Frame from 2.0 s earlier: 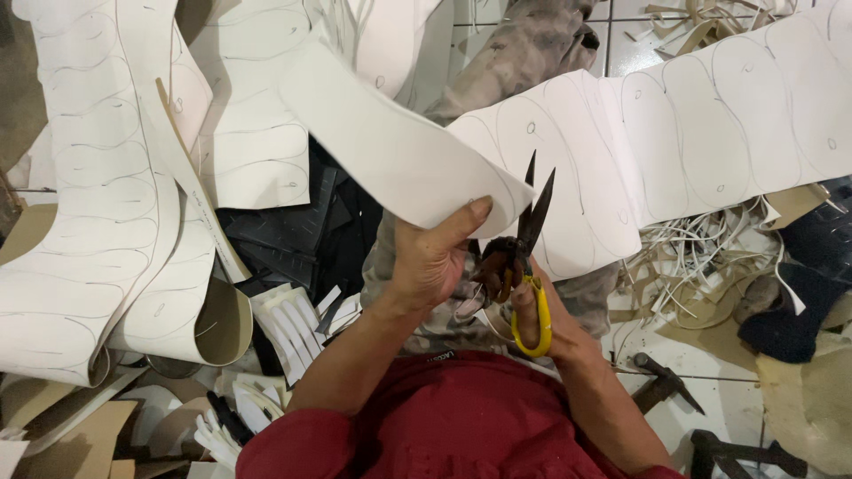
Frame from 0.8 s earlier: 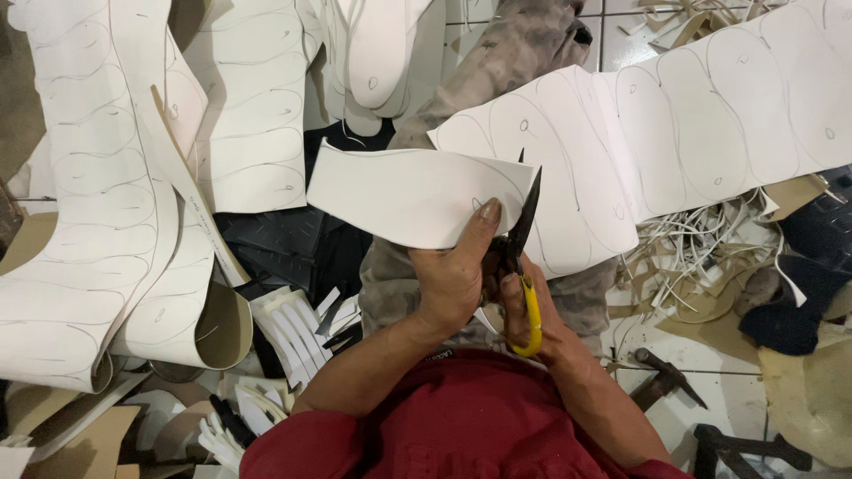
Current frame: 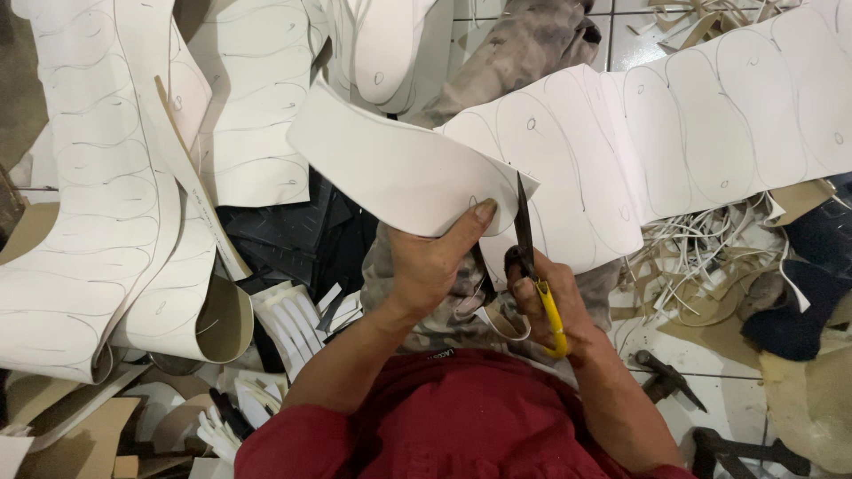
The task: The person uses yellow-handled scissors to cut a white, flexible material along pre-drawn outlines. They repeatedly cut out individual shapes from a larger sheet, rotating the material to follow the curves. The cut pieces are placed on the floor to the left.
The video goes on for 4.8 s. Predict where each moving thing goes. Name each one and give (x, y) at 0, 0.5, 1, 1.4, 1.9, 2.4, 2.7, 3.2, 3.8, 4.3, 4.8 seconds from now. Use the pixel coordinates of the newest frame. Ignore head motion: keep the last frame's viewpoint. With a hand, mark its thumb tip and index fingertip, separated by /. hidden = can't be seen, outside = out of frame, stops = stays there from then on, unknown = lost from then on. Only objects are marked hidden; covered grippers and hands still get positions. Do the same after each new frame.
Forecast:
yellow-handled scissors: (528, 263) (529, 263) (528, 257) (528, 261) (525, 261) (527, 263) (520, 263) (524, 268) (528, 278) (543, 278) (550, 321)
white insole cutout: (406, 173) (399, 148) (403, 146) (402, 135) (407, 133) (431, 162) (445, 155) (446, 156) (446, 178) (472, 208) (475, 208)
left hand: (493, 214)/(467, 169) (466, 203)/(387, 131) (460, 210)/(423, 160) (457, 210)/(421, 155) (458, 212)/(431, 155) (440, 205)/(439, 174) (460, 214)/(441, 153) (460, 211)/(443, 153) (443, 190)/(431, 131) (472, 217)/(462, 153) (456, 198)/(458, 165)
right hand: (523, 276)/(511, 290) (524, 278)/(520, 289) (520, 283)/(508, 269) (525, 279)/(514, 287) (518, 285)/(510, 283) (522, 278)/(519, 285) (504, 282)/(492, 259) (507, 284)/(509, 281) (507, 295)/(504, 291) (517, 284)/(502, 288) (506, 304)/(505, 293)

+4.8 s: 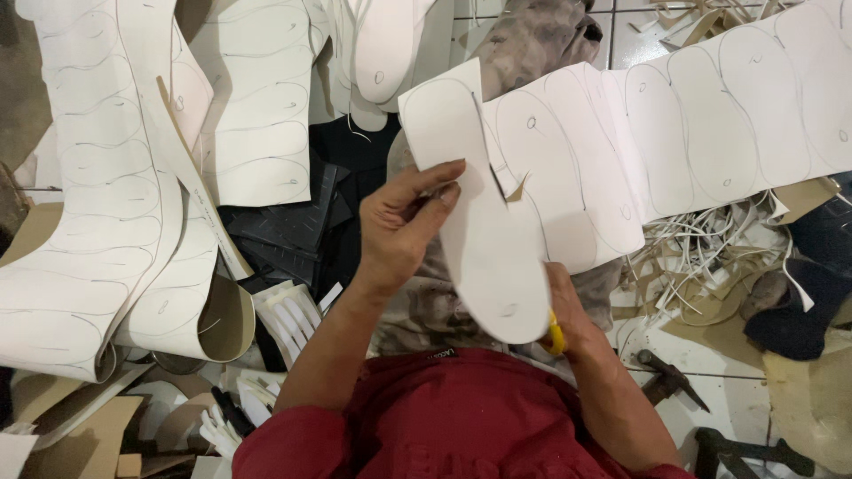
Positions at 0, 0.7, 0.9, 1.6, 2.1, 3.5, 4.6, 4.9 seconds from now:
yellow-handled scissors: (551, 319) (515, 200) (516, 199) (530, 252) (533, 250) (549, 259) (556, 268) (555, 266)
white insole cutout: (474, 206) (489, 229) (488, 229) (492, 246) (491, 263) (445, 267) (427, 281) (426, 281)
left hand: (454, 196)/(457, 163) (478, 212)/(462, 153) (479, 212)/(463, 153) (482, 224)/(477, 177) (494, 232)/(492, 187) (463, 238)/(484, 197) (453, 255)/(486, 227) (460, 260)/(498, 237)
right hand: (507, 303)/(506, 292) (497, 290)/(499, 279) (497, 288)/(499, 276) (512, 267)/(507, 266) (519, 263)/(497, 232) (547, 278)/(551, 283) (553, 295)/(567, 292) (550, 282)/(561, 291)

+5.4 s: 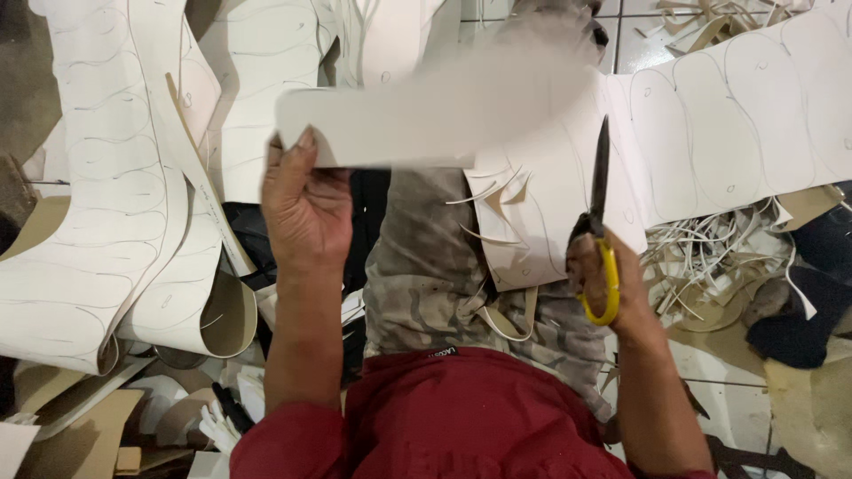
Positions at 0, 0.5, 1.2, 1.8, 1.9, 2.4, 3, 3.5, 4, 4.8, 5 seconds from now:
yellow-handled scissors: (595, 229) (524, 249) (532, 251) (540, 252) (540, 253) (545, 260) (550, 266) (598, 230) (625, 227) stops
white insole cutout: (426, 122) (413, 176) (414, 180) (405, 163) (405, 160) (401, 151) (400, 147) (406, 141) (377, 53) (369, 22) (369, 22)
left hand: (309, 143)/(292, 119) (504, 206)/(488, 168) (515, 198)/(502, 176) (506, 199)/(497, 178) (504, 205)/(494, 180) (492, 209)/(487, 180) (481, 213)/(480, 178) (466, 226)/(469, 183) (373, 110)/(351, 53) (372, 207)/(369, 188) (397, 211)/(387, 181)
right hand: (576, 241)/(565, 258) (522, 276)/(503, 260) (526, 271)/(504, 265) (531, 271)/(523, 276) (533, 271)/(526, 279) (537, 276)/(542, 283) (540, 281)/(552, 289) (582, 243)/(574, 255) (622, 238)/(593, 254) stops

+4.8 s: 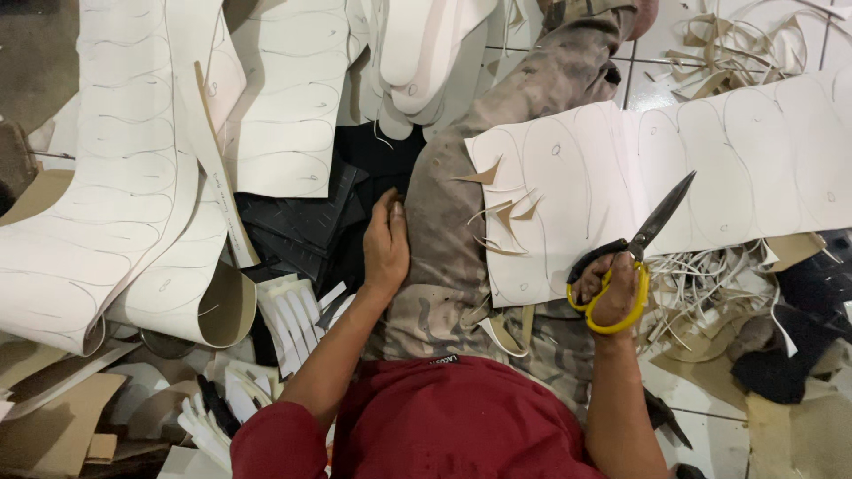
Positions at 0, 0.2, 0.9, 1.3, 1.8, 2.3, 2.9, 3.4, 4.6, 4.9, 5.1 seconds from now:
yellow-handled scissors: (634, 249) (634, 254) (648, 261) (657, 262) (660, 267) (575, 338) (553, 307) (546, 303) (532, 292) stops
long white sheet with drawn outlines: (676, 180) (676, 180) (717, 174) (716, 171) (719, 165) (712, 163) (707, 155) (696, 154) (673, 164) stops
left hand: (395, 206)/(393, 188) (422, 211)/(415, 182) (564, 244)/(576, 187) (498, 262)/(496, 265) (537, 242)/(498, 172) (541, 173)/(542, 111) (547, 196)/(540, 129) (532, 218)/(531, 153) (503, 212)/(504, 146) stops
right hand: (629, 256)/(597, 268) (626, 256)/(597, 272) (633, 267)/(602, 280) (647, 265)/(613, 277) (644, 267)/(613, 277) (575, 350)/(550, 352) (556, 312)/(527, 319) (538, 312)/(530, 332) (526, 307)/(513, 336) (542, 287)/(514, 313) (538, 296)/(523, 325)

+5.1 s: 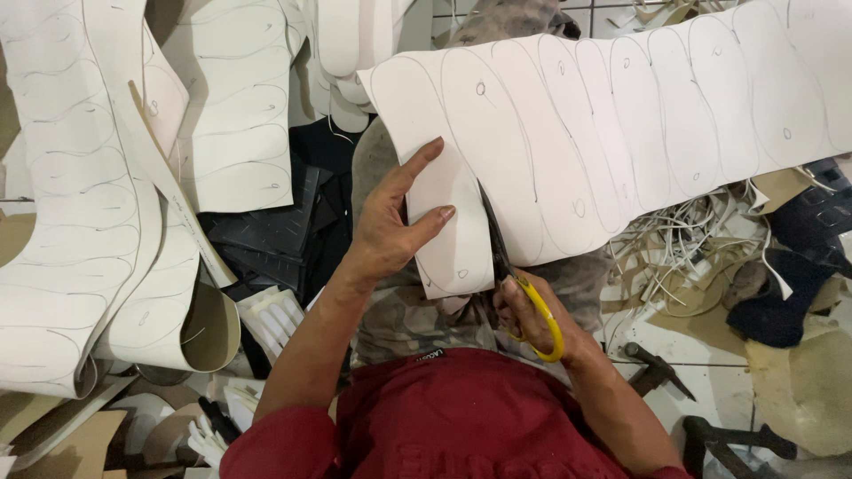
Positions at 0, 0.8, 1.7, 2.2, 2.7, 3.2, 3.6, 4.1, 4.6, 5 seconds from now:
yellow-handled scissors: (505, 271) (500, 262) (499, 264) (502, 265) (491, 234) (481, 224) (485, 257) (499, 255) (494, 248) (506, 243)
long white sheet with drawn outlines: (615, 132) (606, 136) (602, 138) (605, 138) (618, 138) (634, 146) stops
white insole cutout: hidden hidden hidden hidden (438, 218) (440, 234) (438, 257) (455, 251) (439, 238) (450, 256)
left hand: (452, 209)/(435, 139) (434, 203)/(415, 133) (419, 190)/(393, 119) (433, 200)/(411, 133) (441, 212)/(424, 143) (436, 216)/(427, 161) (442, 222)/(427, 170) (455, 223)/(439, 175) (448, 225)/(438, 175) (465, 246)/(464, 197)
right hand: (510, 282)/(499, 313) (482, 276)/(484, 302) (492, 266)/(497, 292) (487, 260)/(487, 278) (486, 240)/(468, 256) (480, 229)/(466, 247) (464, 283)/(454, 233) (469, 288)/(466, 261) (487, 269)/(484, 262) (502, 258)/(488, 264)

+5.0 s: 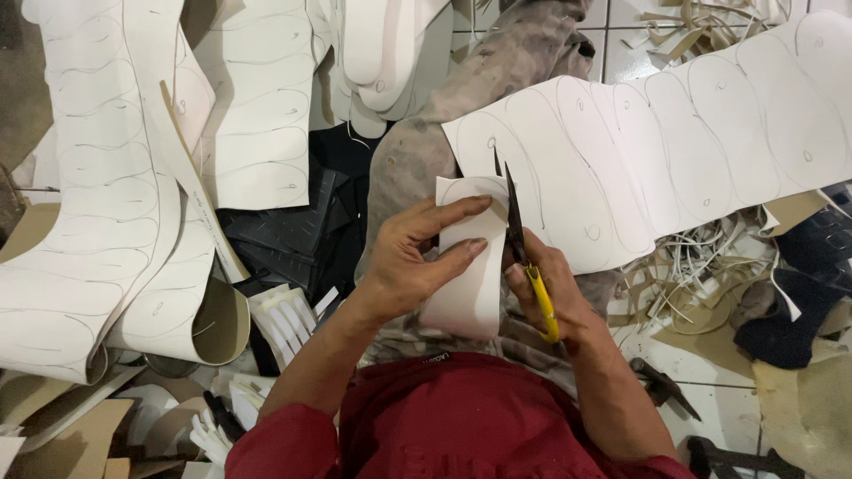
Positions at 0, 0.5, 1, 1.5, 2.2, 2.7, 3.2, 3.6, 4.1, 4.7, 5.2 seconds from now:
yellow-handled scissors: (519, 247) (526, 253) (531, 257) (536, 263) (586, 232) (518, 252) (520, 244) (525, 241) (521, 245) (527, 250) (529, 256)
white insole cutout: (467, 255) (452, 264) (437, 264) (422, 267) (359, 193) (410, 161) (423, 164) (436, 166) (436, 167) (426, 149) (422, 142)
left hand: (481, 246)/(483, 199) (471, 251)/(479, 205) (458, 248)/(476, 206) (447, 252)/(470, 212) (355, 159)/(291, 111) (429, 193)/(366, 133) (492, 207)/(474, 167) (509, 212)/(489, 172) (514, 221)/(496, 173) (502, 215)/(484, 157) (487, 218)/(480, 152)
right hand: (515, 262)/(501, 268) (522, 272)/(526, 280) (527, 277)/(536, 282) (536, 284)/(546, 289) (578, 240)/(569, 265) (518, 267)/(507, 284) (493, 261)/(479, 249) (521, 268)/(491, 245) (504, 265)/(506, 222) (518, 266)/(500, 268) (525, 270)/(516, 281)

